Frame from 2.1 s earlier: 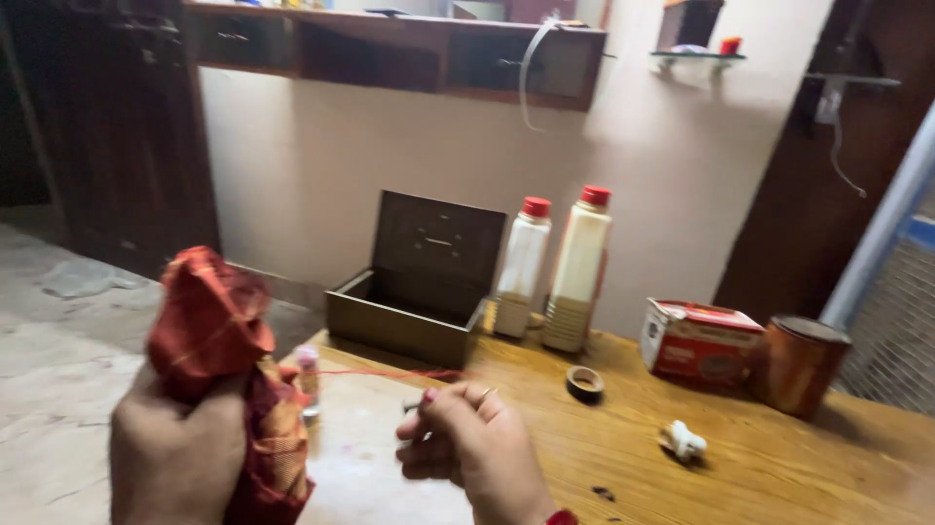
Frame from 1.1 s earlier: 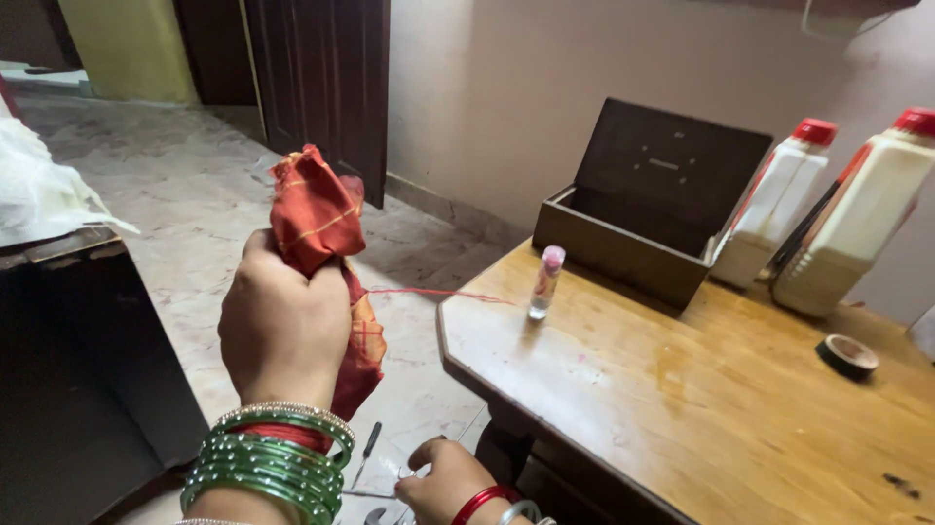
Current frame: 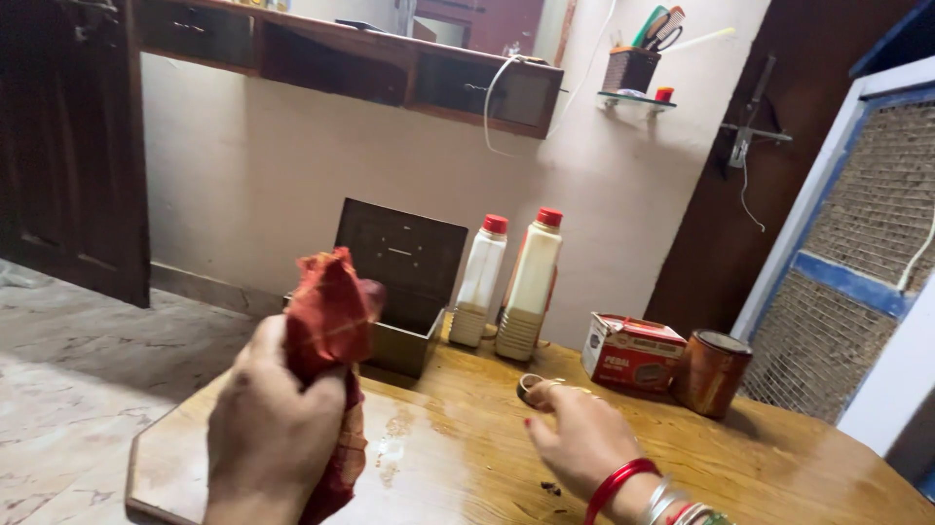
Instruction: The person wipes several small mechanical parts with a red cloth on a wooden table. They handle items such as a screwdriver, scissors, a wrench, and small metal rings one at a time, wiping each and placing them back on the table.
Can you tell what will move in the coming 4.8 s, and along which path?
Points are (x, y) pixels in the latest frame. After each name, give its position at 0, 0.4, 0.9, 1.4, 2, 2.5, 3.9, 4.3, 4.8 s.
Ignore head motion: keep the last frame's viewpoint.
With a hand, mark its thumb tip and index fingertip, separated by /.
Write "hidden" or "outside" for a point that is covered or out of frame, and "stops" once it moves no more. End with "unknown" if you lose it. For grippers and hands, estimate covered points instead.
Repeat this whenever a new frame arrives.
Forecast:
red cloth: (333, 350) (426, 366) (466, 373) (439, 365) (425, 375) (474, 374) (511, 387) (502, 382) (463, 383)
white bulb holder with brass ring: hidden (613, 440) (559, 405) (461, 394) (454, 397) hidden hidden hidden (478, 389)
left hand: (341, 353)/(308, 334) (423, 387)/(399, 358) (468, 379)/(448, 346) (438, 375)/(440, 348) (430, 377)/(435, 354) (499, 377)/(478, 360) (496, 377)/(489, 363) (495, 373)/(489, 361) (457, 358)/(467, 364)
right hand: (529, 418)/(534, 396) (622, 444)/(614, 419) (570, 393)/(568, 384) (471, 398)/(460, 381) (473, 395)/(463, 383) (497, 373)/(485, 377) (522, 382)/(506, 374) (510, 389)/(495, 375) (496, 390)/(484, 376)

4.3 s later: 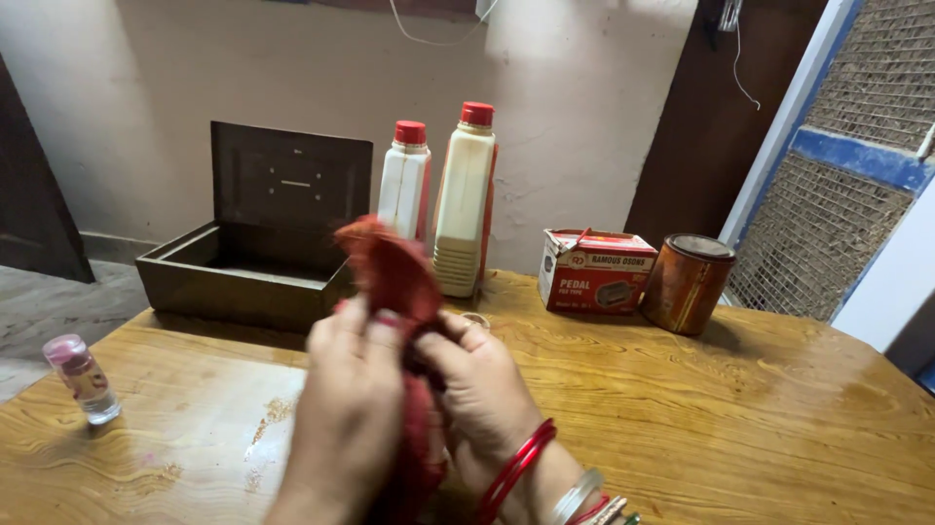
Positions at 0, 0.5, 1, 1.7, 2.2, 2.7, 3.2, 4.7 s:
red cloth: (400, 321) (355, 327) (404, 310) (345, 309) (360, 343) (442, 330) (461, 337) outside
white bulb holder with brass ring: hidden (370, 334) (373, 337) (378, 341) (382, 347) (462, 349) (524, 334) hidden
left hand: (383, 311)/(385, 295) (339, 296)/(360, 301) (396, 318)/(395, 307) (347, 299)/(361, 283) (370, 306)/(378, 290) (443, 311)/(444, 289) (473, 273)/(474, 256) outside
right hand: (411, 329)/(393, 312) (385, 334)/(373, 316) (443, 303)/(411, 291) (395, 334)/(375, 316) (404, 335)/(400, 327) (473, 327)/(453, 304) (555, 327)/(533, 307) outside

